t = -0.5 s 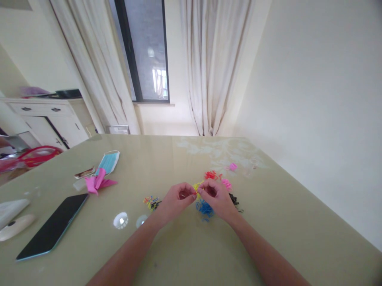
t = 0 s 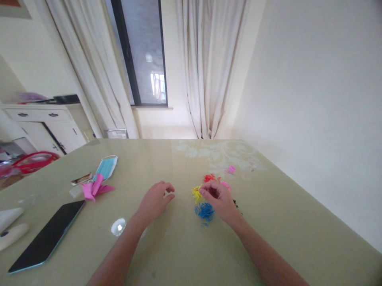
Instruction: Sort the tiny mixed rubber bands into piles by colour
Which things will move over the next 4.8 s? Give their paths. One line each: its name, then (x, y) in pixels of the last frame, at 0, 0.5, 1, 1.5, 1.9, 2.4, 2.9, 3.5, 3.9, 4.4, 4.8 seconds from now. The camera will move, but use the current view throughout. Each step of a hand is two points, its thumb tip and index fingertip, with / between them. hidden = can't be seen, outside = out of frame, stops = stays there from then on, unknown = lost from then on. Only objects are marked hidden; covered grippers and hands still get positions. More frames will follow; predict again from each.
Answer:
red rubber band: (195, 197) (195, 196) (195, 196) (194, 196) (196, 198) (196, 197) (197, 198) (197, 197) (213, 177) (208, 180) hidden
left hand: (174, 195)/(174, 194) (177, 195)/(177, 197) (192, 194)/(192, 198) (194, 193)/(191, 195) (197, 196)/(194, 197) (197, 196)/(195, 196) (199, 198)/(198, 199) (196, 197)/(192, 194) (165, 203)/(164, 200) (168, 198)/(167, 200) (170, 197)/(171, 199)
right hand: (200, 190)/(201, 194) (200, 190)/(201, 194) (198, 192)/(200, 195) (196, 196)/(198, 199) (198, 197)/(198, 199) (198, 197)/(198, 200) (199, 195)/(199, 198) (201, 195)/(200, 197) (215, 173)/(213, 177) (210, 181)/(207, 185) (202, 189)/(200, 191)

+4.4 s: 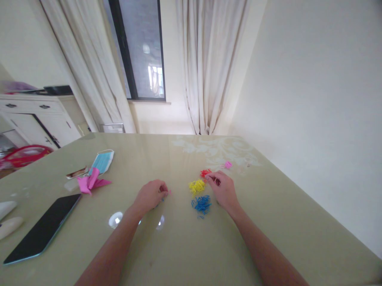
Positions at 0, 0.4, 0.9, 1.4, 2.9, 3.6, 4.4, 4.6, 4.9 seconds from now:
pink rubber band: (169, 193) (171, 193) (188, 192) (208, 183) hidden hidden hidden hidden hidden
blue rubber band: hidden hidden hidden hidden (190, 192) (200, 197) hidden hidden hidden
blue rubber band: hidden hidden hidden hidden hidden hidden (190, 195) (199, 190) (208, 188)
left hand: (166, 192)/(165, 194) (168, 192)/(168, 193) (189, 190)/(187, 192) (173, 187)/(172, 186) (192, 192)/(189, 190) (164, 188)/(168, 188) (191, 192)/(189, 193) (181, 189)/(180, 190) (156, 205)/(156, 203)
right hand: (207, 176)/(205, 180) (199, 183)/(197, 186) (189, 191)/(189, 193) (208, 182)/(206, 187) (191, 192)/(192, 195) (200, 196)/(203, 198) (192, 196)/(193, 197) (200, 191)/(200, 193) (209, 193)/(209, 194)

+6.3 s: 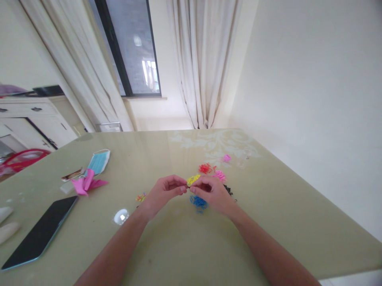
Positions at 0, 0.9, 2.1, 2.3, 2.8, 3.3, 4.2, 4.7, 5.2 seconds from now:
black rubber band: (188, 188) (226, 187) hidden hidden hidden hidden hidden hidden hidden
blue rubber band: hidden hidden hidden hidden hidden (181, 183) (191, 190) (211, 178) (199, 197)
left hand: (186, 188)/(186, 185) (165, 195)/(165, 196) (158, 190)/(154, 191) (158, 192)/(159, 194) (163, 191)/(166, 192) (181, 182)/(180, 181) (191, 190)/(188, 189) (187, 184)/(185, 186) (186, 183)/(183, 185)
right hand: (191, 189)/(191, 191) (224, 186)/(230, 191) (217, 175)/(218, 181) (219, 176)/(218, 180) (223, 170)/(222, 175) (201, 176)/(201, 179) (194, 189)/(195, 191) (214, 177)/(215, 181) (199, 194)/(205, 200)

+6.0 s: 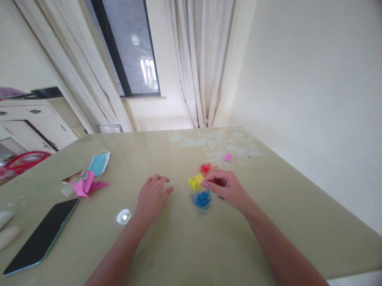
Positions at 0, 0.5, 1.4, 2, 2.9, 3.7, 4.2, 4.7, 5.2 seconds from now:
orange rubber band: (202, 184) (215, 168) (215, 167) (214, 170) hidden hidden hidden hidden hidden
yellow rubber band: hidden hidden hidden (186, 185) (201, 180) (197, 179) (195, 180) hidden hidden
left hand: (172, 187)/(171, 184) (160, 191)/(161, 188) (161, 187)/(163, 190) (183, 186)/(183, 187) (174, 190)/(173, 190) (161, 194)/(160, 197) (161, 193)/(162, 194) (186, 189)/(187, 189) (183, 190)/(182, 189)
right hand: (202, 183)/(204, 188) (217, 169)/(217, 173) (219, 167)/(218, 170) (212, 172)/(215, 179) (201, 179)/(201, 183) (198, 178)/(198, 180) (197, 179)/(196, 182) (189, 187)/(188, 188) (192, 187)/(192, 189)

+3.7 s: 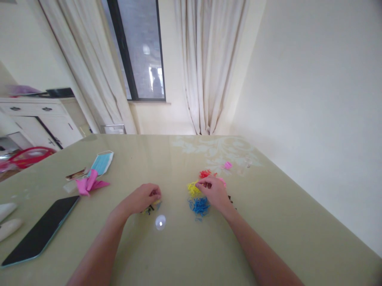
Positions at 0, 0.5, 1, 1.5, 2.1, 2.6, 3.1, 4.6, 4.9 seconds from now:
blue rubber band: hidden hidden (186, 192) (188, 193) (201, 188) (197, 196) hidden hidden hidden
blue rubber band: hidden hidden hidden hidden hidden hidden (185, 191) (195, 200) hidden
left hand: (159, 197)/(159, 200) (160, 196)/(161, 197) (185, 193)/(185, 193) (182, 194)/(181, 194) (160, 206)/(162, 206) (162, 195)/(163, 198) (183, 189)/(183, 190) (163, 189)/(163, 190) (165, 187)/(165, 187)
right hand: (197, 183)/(197, 185) (196, 185)/(195, 188) (188, 192)/(187, 193) (190, 192)/(190, 194) (204, 188)/(205, 188) (197, 196)/(199, 196) (190, 196)/(190, 195) (196, 198)/(197, 205) (195, 195)/(194, 201)

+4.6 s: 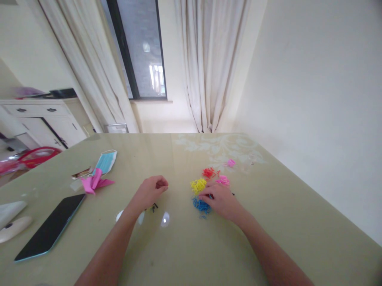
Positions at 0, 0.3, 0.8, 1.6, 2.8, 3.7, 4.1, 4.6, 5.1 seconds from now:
orange rubber band: hidden (168, 187) (191, 192) (192, 191) (216, 172) hidden hidden hidden hidden
yellow rubber band: hidden hidden hidden hidden (185, 188) (192, 190) stops
left hand: (166, 187)/(166, 188) (168, 185)/(168, 186) (190, 189)/(189, 189) (193, 192)/(192, 190) (186, 187)/(184, 188) (194, 187)/(191, 190) (196, 187)/(194, 189) (194, 188)/(194, 191) (193, 187)/(191, 188)
right hand: (200, 196)/(200, 203) (198, 193)/(197, 199) (192, 193)/(192, 193) (194, 193)/(193, 195) (217, 173)/(213, 175) (194, 191)/(195, 191) (195, 189)/(195, 191) (192, 191)/(193, 194) (196, 188)/(196, 191)

